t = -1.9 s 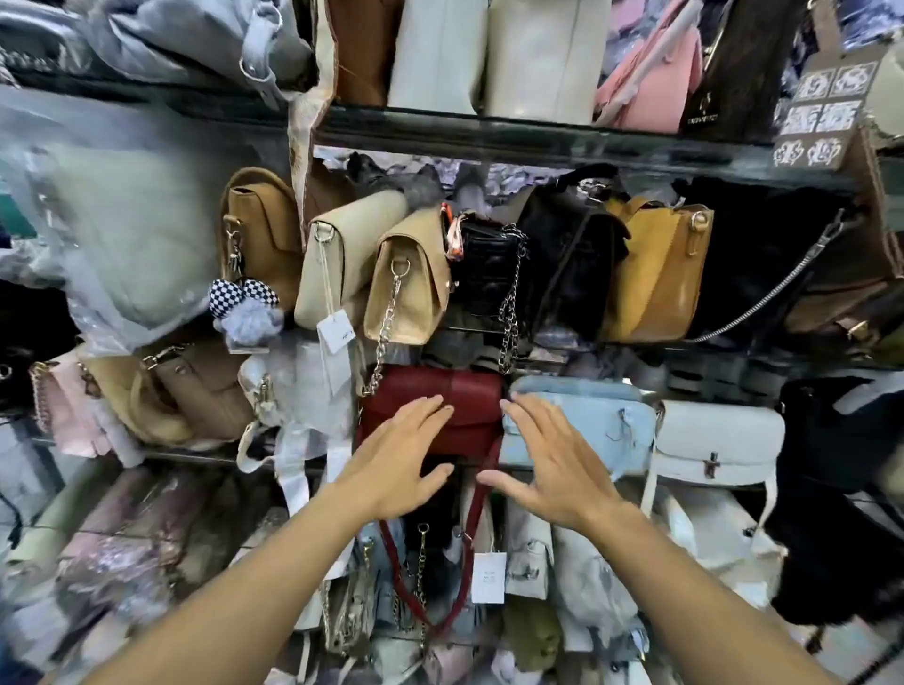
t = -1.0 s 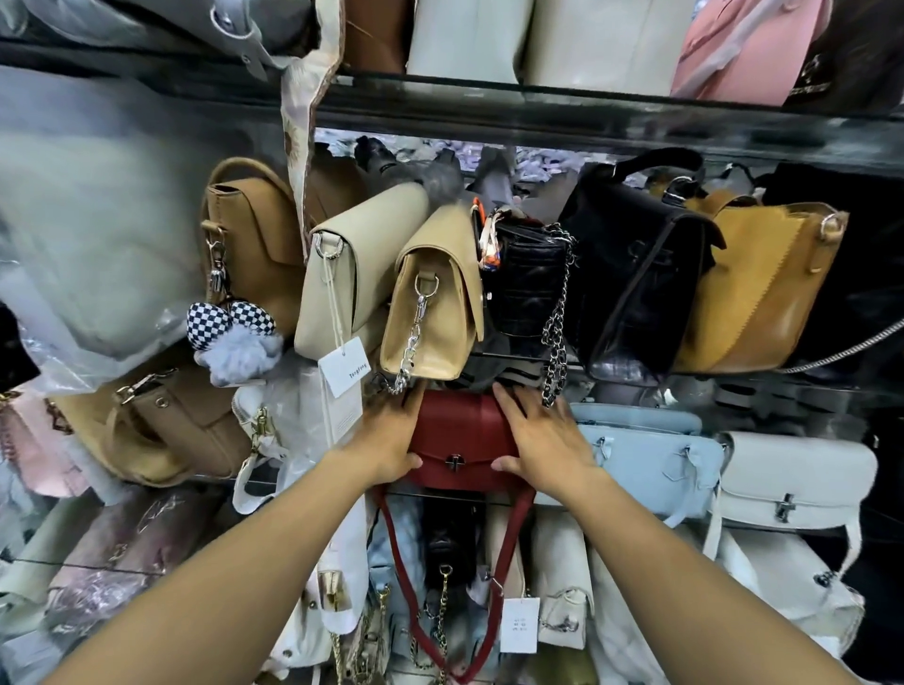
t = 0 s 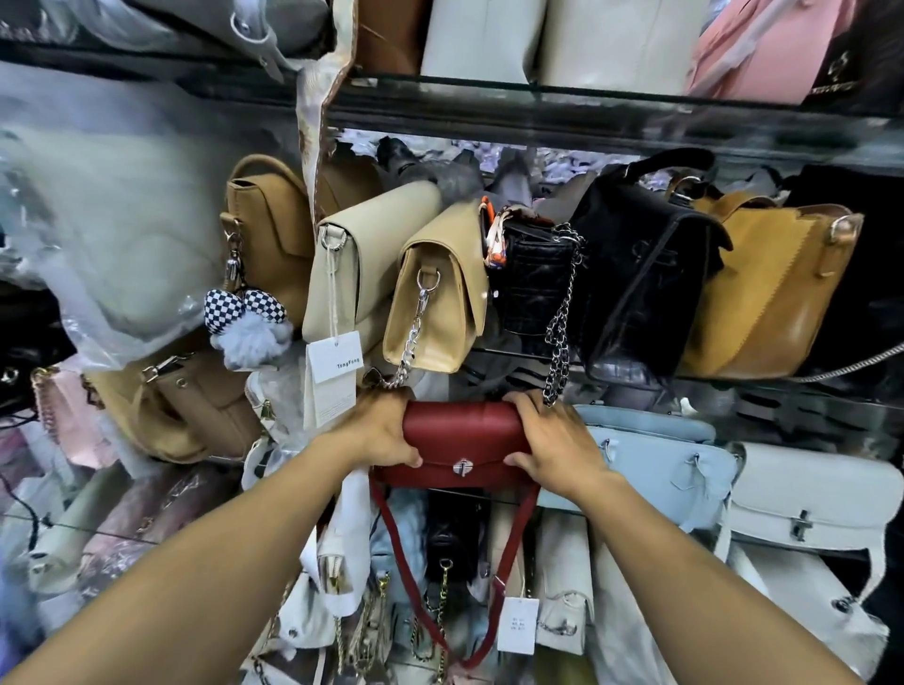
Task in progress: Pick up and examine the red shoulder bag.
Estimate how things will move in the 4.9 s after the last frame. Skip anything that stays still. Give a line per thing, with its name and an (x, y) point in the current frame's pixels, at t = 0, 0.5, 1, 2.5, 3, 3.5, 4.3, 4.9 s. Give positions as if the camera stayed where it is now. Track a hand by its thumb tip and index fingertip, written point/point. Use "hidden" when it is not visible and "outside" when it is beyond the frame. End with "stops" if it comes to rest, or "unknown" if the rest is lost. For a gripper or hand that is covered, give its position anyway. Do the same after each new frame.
red leather shoulder bag: (460, 443) (462, 450) (456, 469) (411, 530) (388, 506) (397, 460) (406, 407) (379, 439)
left hand: (423, 463)/(414, 411) (429, 479)/(409, 426) (387, 445)/(410, 416) (319, 468)/(343, 493) (258, 502)/(309, 467) (313, 487)/(325, 415) (321, 441)/(325, 385) (248, 497)/(284, 410)
right hand: (502, 452)/(507, 388) (506, 456)/(504, 400) (536, 479)/(501, 420) (472, 550)/(470, 468) (484, 481)/(567, 390) (455, 441)/(504, 393) (406, 452)/(392, 447) (507, 447)/(534, 343)

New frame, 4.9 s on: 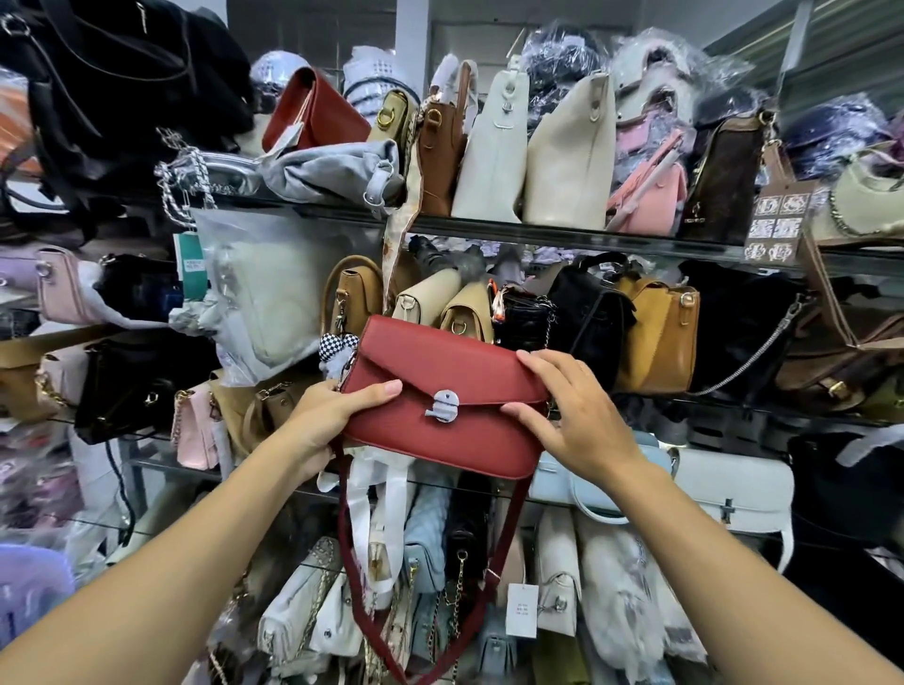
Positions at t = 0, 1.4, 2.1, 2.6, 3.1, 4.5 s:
red leather shoulder bag: (446, 397) (434, 425) (422, 405) (421, 406) (437, 407) (455, 459)
left hand: (405, 401)/(392, 389) (387, 345)/(387, 352) (370, 338)/(380, 352) (361, 338)/(373, 354) (376, 336)/(388, 348) (409, 473)/(394, 460)
right hand: (509, 400)/(521, 355) (562, 379)/(525, 408) (515, 405)/(507, 410) (514, 380)/(500, 390) (526, 374)/(521, 396) (526, 386)/(543, 424)

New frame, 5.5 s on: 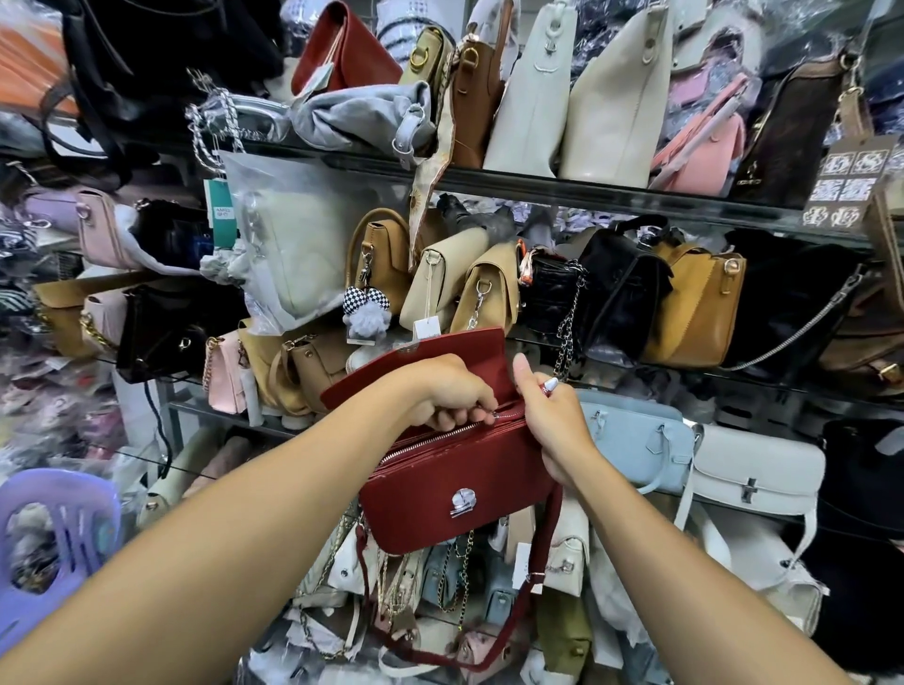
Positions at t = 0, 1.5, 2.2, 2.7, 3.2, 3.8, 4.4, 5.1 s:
red leather shoulder bag: (449, 452) (455, 433) (473, 428) (489, 400) (502, 384) (501, 359) (491, 326) (485, 336)
left hand: (492, 407)/(489, 422) (501, 388)/(499, 390) (473, 404)/(471, 405) (425, 390)/(419, 390) (448, 362)/(432, 335) (466, 332)/(451, 303) (451, 300)/(423, 287) (461, 318)/(435, 300)
right hand: (517, 351)/(523, 400) (526, 339)/(497, 379) (544, 330)/(516, 372) (583, 334)/(556, 363) (611, 324)/(595, 354) (607, 299)/(571, 338) (563, 303)/(575, 323) (549, 336)/(583, 345)

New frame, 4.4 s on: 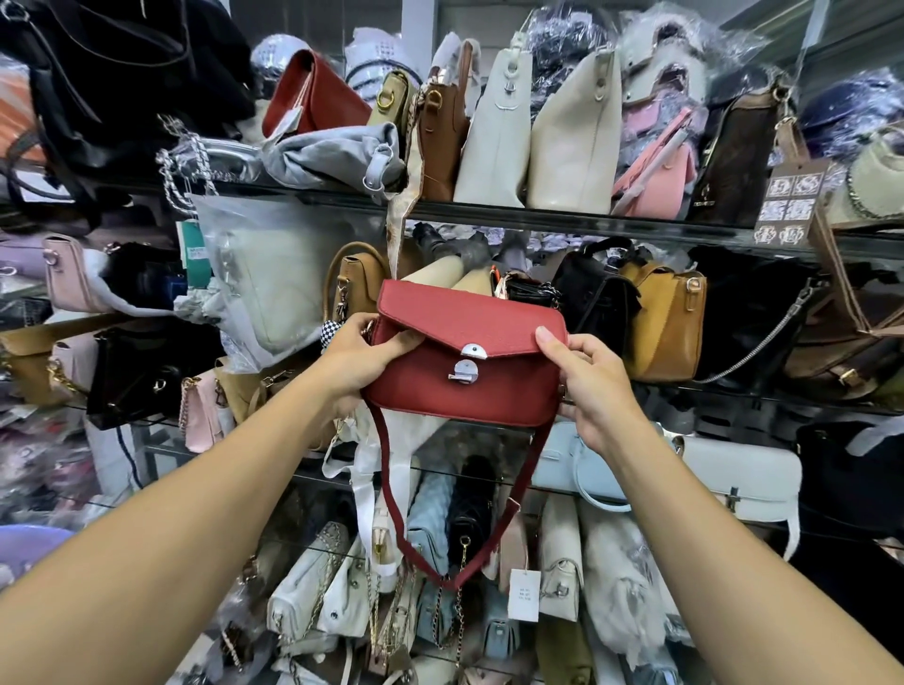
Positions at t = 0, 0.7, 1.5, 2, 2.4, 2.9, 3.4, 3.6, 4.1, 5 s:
red leather shoulder bag: (468, 354) (462, 365) (460, 357) (464, 353) (451, 346) (455, 349) (458, 347) (452, 345) (442, 342) (459, 362)
left hand: (426, 332)/(399, 319) (436, 349)/(412, 331) (433, 333)/(396, 330) (443, 339)/(400, 330) (433, 325)/(378, 322) (437, 330)/(384, 325) (437, 325)/(387, 325) (428, 321)/(376, 324) (402, 317)/(383, 325) (293, 277)/(392, 317)
right hand: (535, 329)/(549, 348) (525, 361)/(557, 369) (521, 342)/(552, 356) (476, 355)/(553, 336) (482, 361)/(517, 343) (453, 367)/(470, 377) (464, 351)/(477, 375) (471, 346)/(479, 362) (531, 317)/(520, 319) (557, 337)/(524, 337)

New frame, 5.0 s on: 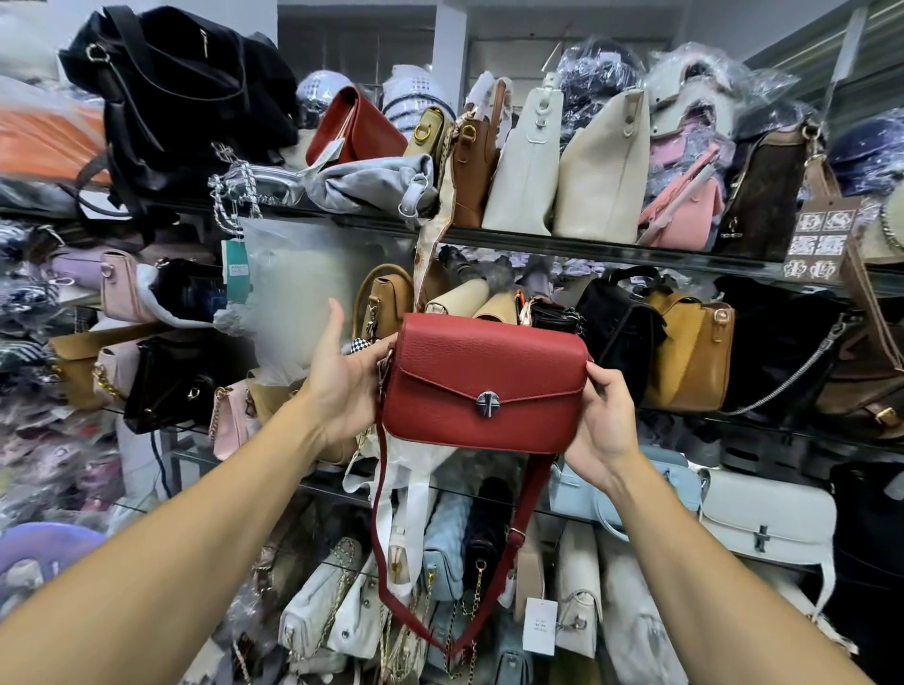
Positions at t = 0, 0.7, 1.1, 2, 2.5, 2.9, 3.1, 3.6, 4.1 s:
red leather shoulder bag: (486, 384) (480, 379) (452, 367) (451, 354) (463, 358) (510, 360) (515, 358) (503, 357) (474, 365)
left hand: (334, 298)/(422, 338) (323, 293)/(411, 324) (303, 292)/(391, 327) (335, 306)/(401, 342) (352, 303)/(414, 352) (359, 274)/(433, 328) (360, 264)/(441, 317) (376, 268)/(430, 313) (434, 367)/(417, 338)
right hand: (583, 364)/(551, 363) (591, 374)/(563, 361) (556, 356)/(528, 323) (525, 297)/(523, 335) (550, 290)/(527, 325) (602, 321)/(558, 338) (605, 332)/(560, 350) (598, 323)/(546, 340) (533, 340)/(530, 344)

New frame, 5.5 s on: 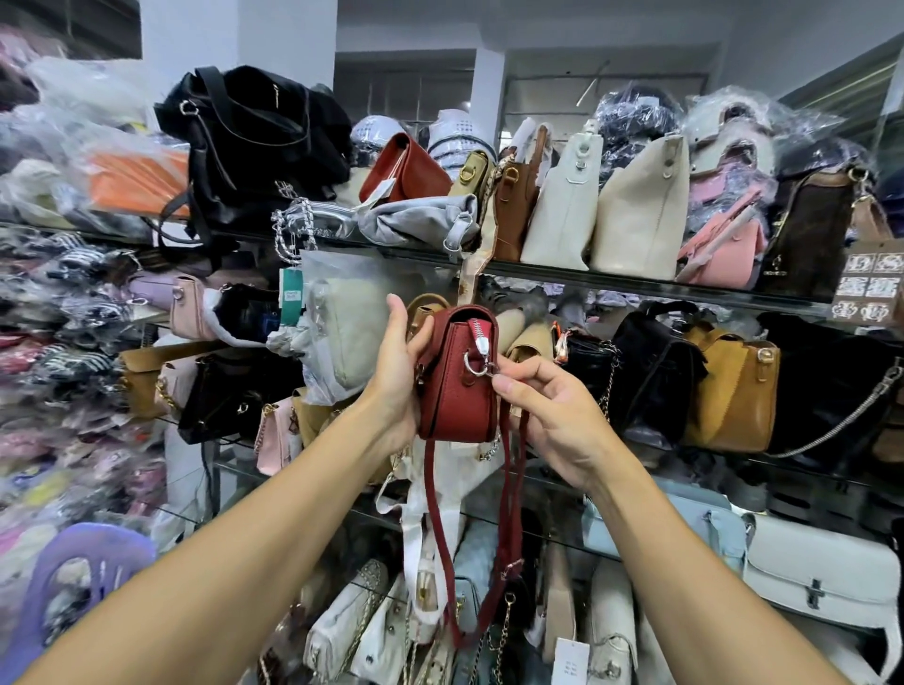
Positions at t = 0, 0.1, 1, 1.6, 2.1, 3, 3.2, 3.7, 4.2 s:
red leather shoulder bag: (460, 376) (459, 376) (457, 380) (480, 402) (488, 402) (479, 358) (491, 356) (507, 369) (520, 372)
left hand: (391, 296)/(464, 322) (391, 296)/(463, 325) (386, 299)/(477, 360) (413, 310)/(482, 384) (430, 299)/(474, 373) (447, 331)/(490, 341) (422, 344)/(478, 334) (437, 349)/(457, 363) (425, 345)/(458, 356)
right hand: (497, 387)/(503, 384) (497, 387)/(501, 384) (484, 384)/(487, 380) (505, 352)/(508, 365) (528, 359)/(530, 373) (526, 346)/(525, 345) (579, 333)/(568, 350) (593, 353)/(559, 359) (647, 351)/(564, 355)

